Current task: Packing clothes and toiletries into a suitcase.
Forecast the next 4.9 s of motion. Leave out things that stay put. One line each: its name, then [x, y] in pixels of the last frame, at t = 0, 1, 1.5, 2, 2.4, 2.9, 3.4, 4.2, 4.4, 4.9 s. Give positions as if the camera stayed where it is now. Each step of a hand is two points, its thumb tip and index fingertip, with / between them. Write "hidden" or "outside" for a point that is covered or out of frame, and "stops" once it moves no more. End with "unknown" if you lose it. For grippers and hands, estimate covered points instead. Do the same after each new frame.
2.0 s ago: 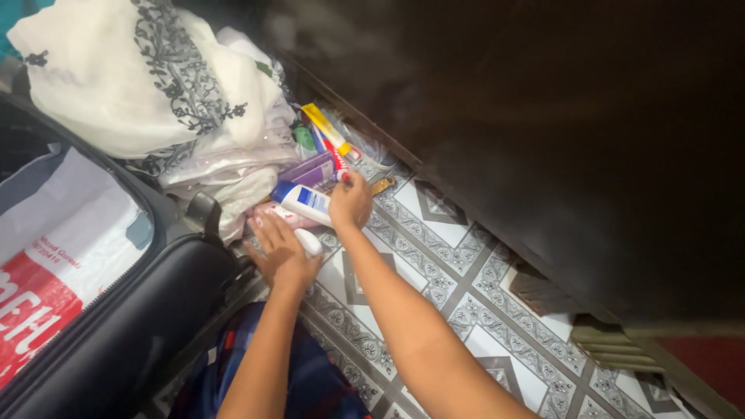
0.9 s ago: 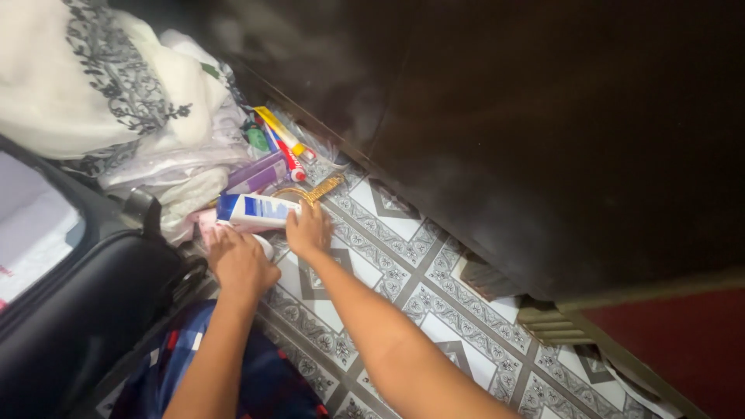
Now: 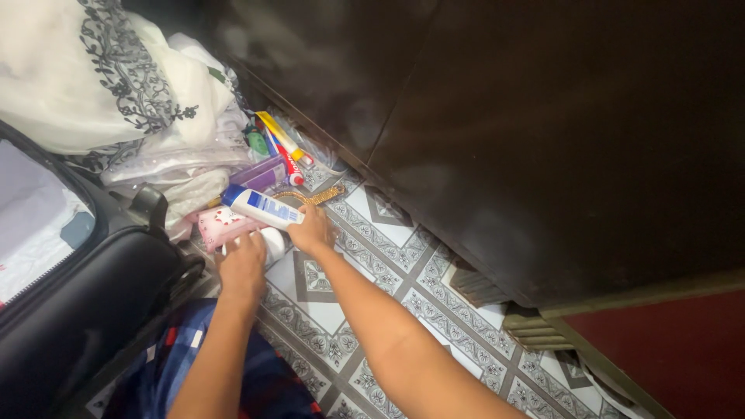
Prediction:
white shampoo bottle with blue cap: [263, 207] [291, 184] [289, 190] stops
white plastic soap case: [271, 243] [271, 243] [260, 226] [283, 223] [286, 225] [271, 217] [271, 205] [272, 223] [257, 223] [276, 222]
pink patterned soft packet: [227, 225] [227, 216] [209, 213] stops
left hand: [253, 268]/[252, 238] [249, 246]/[239, 221] [265, 249]/[248, 227] [275, 249]/[258, 211] [277, 247]/[213, 220] [278, 247]/[242, 203] [273, 255]/[256, 213] [279, 238]/[272, 218] [289, 246]/[280, 227] [299, 256]/[264, 199]
right hand: [291, 227]/[301, 209] [307, 213]/[318, 200] [279, 208]/[279, 209] [310, 222]/[318, 214] [309, 223]/[318, 217] [293, 227]/[297, 205] [301, 201]/[328, 203] [296, 219]/[308, 220] [287, 220]/[292, 221] [311, 209]/[303, 221]

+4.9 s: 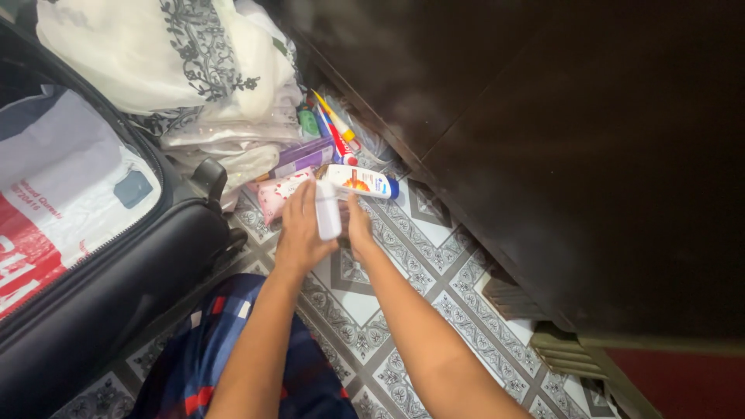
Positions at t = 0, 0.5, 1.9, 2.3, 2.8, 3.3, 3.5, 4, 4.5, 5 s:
white shampoo bottle with blue cap: [361, 183] [361, 183] [361, 183] [361, 183] [361, 183] [361, 183] [361, 183] [361, 183] [382, 182] [358, 173]
white plastic soap case: [327, 209] [312, 200] [286, 183] [302, 183] [346, 163] [344, 163] [342, 148] [331, 118] [321, 132] [321, 132]
purple bottle with gold cap: [302, 157] [302, 157] [335, 171] [330, 176] [351, 167] [355, 159] [345, 154] [344, 147] [343, 140] [343, 140]
pink patterned soft packet: [284, 193] [284, 193] [284, 193] [284, 193] [296, 195] [302, 173] [303, 166] [311, 148] [304, 158] [312, 173]
left hand: [336, 244]/[311, 183] [311, 198]/[304, 196] [265, 188]/[275, 183] [285, 190]/[292, 185] [299, 228]/[258, 193] [310, 216]/[274, 183] [308, 212]/[278, 181] [304, 210]/[281, 184] [306, 205]/[278, 181] [306, 193]/[296, 180]
right hand: [350, 198]/[340, 208] [341, 184]/[321, 195] [331, 183]/[319, 181] [320, 188]/[325, 172] [337, 166]/[341, 160] [336, 168]/[344, 161] [335, 154]/[342, 147] [325, 128]/[334, 128] [383, 185]/[402, 184] [356, 187]/[367, 181]

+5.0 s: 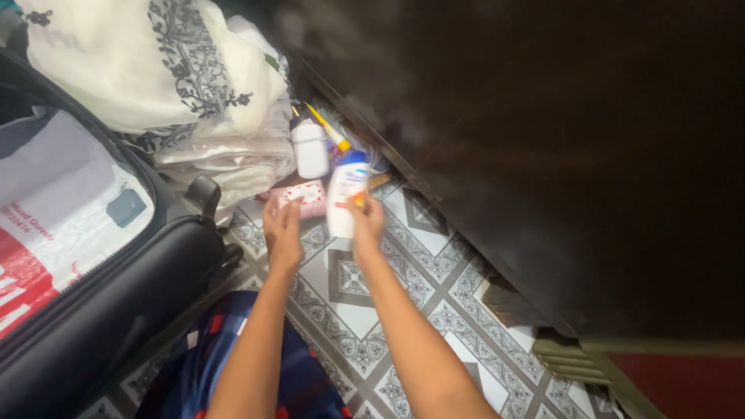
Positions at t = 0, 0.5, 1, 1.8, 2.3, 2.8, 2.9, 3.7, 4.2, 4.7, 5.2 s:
white shampoo bottle with blue cap: [347, 194] [303, 193] [294, 187] [297, 190] [290, 187] [331, 199] [332, 209] [321, 165] [349, 130] [328, 115] [309, 100]
pink and gold hand mirror: [372, 184] [357, 193] [360, 186] [351, 204] [383, 210] [356, 212] [351, 213] [322, 216] [348, 164] [329, 120] [291, 106]
pink patterned soft packet: [299, 199] [331, 203] stops
left hand: [299, 211]/[289, 198] [299, 213]/[293, 208] [285, 209]/[280, 208] [274, 204]/[276, 199] [274, 205]/[267, 193] [330, 236]/[313, 203] [333, 248]/[313, 208] [308, 214]/[296, 206] [308, 236]/[282, 202] [316, 249]/[294, 199] [318, 252]/[300, 199]
right hand: [349, 201]/[360, 195] [348, 199]/[377, 209] [361, 204]/[374, 197] [345, 208]/[348, 199] [359, 183]/[376, 160] [328, 197]/[342, 194] [334, 192]/[335, 196] [316, 198]/[323, 196] [341, 173]/[343, 166] [326, 130]/[333, 139] [289, 141]/[310, 121]

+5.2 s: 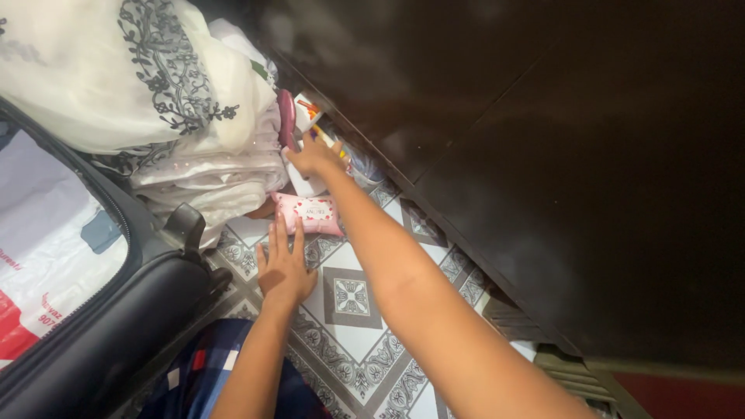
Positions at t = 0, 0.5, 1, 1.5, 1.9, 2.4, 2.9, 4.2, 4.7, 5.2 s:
white shampoo bottle with blue cap: [306, 114] [307, 131] [307, 131] [307, 131] [307, 131] [307, 131] [307, 131] [307, 131] [307, 131] hidden
left hand: [316, 272]/[296, 216] [307, 260]/[274, 227] [324, 256]/[287, 221] [334, 262]/[302, 227] [336, 261]/[301, 226] [336, 261]/[301, 226] [280, 249]/[253, 204] outside outside outside
right hand: [285, 152]/[308, 130] [298, 239]/[329, 205] [330, 212]/[328, 190] [334, 206]/[339, 174] [336, 193]/[347, 182] [345, 198]/[351, 182] [255, 164]/[251, 140] [30, 273]/outside outside outside

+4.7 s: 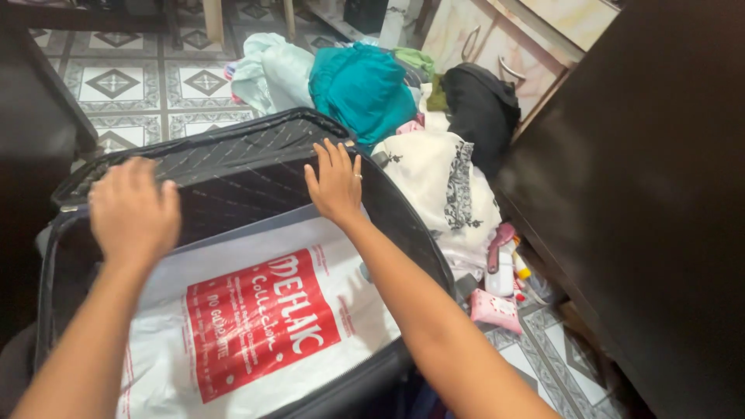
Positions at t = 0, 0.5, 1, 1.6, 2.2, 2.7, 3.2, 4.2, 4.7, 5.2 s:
dark gray suitcase: [239, 285] [239, 285] [243, 283] [256, 283] [256, 275] [249, 260] [237, 240] [236, 230] [225, 253] [244, 285]
left hand: [173, 189]/[153, 167] [190, 190]/[169, 183] [199, 207]/[180, 204] [119, 185]/[101, 187] unknown
right hand: [308, 168]/[319, 146] [275, 162]/[280, 147] [269, 182]/[272, 168] [272, 179]/[278, 172] [340, 140]/[362, 137] [355, 137]/[370, 132] [360, 149]/[381, 128] [196, 134]/[213, 115] [198, 162]/[213, 133] [249, 245]/[261, 209]

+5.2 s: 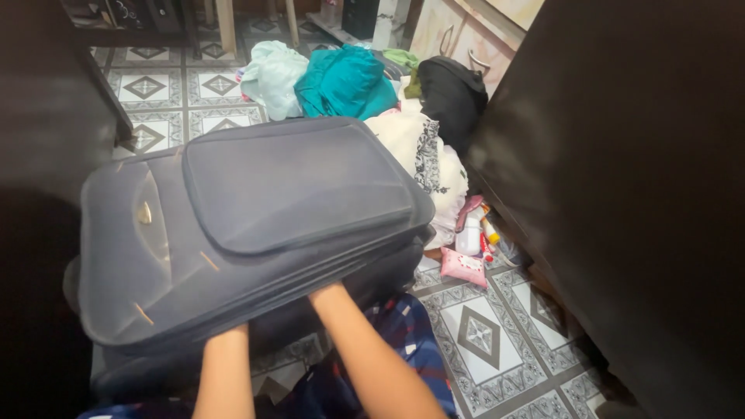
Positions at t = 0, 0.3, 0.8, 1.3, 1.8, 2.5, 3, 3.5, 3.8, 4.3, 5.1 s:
dark gray suitcase: [256, 227] [273, 232] [254, 251] [267, 256] [256, 256] stops
left hand: [169, 272]/[178, 249] [231, 307]/[240, 281] [268, 331]/[244, 340] [269, 343]/[259, 343] [252, 327]/[243, 334] [229, 358]/[216, 369] [101, 383]/[80, 375] [79, 353]/[76, 335] [84, 341]/[87, 325] [103, 378]/[103, 382] [149, 382]/[156, 384]
right hand: [261, 188]/[269, 165] [280, 232]/[287, 206] [310, 295]/[322, 295] [323, 308]/[330, 303] [325, 315]/[332, 310] [311, 329]/[309, 309] [281, 337]/[273, 308] [277, 320]/[276, 301] [259, 332]/[241, 308] [268, 321]/[269, 309] [286, 316]/[302, 303]

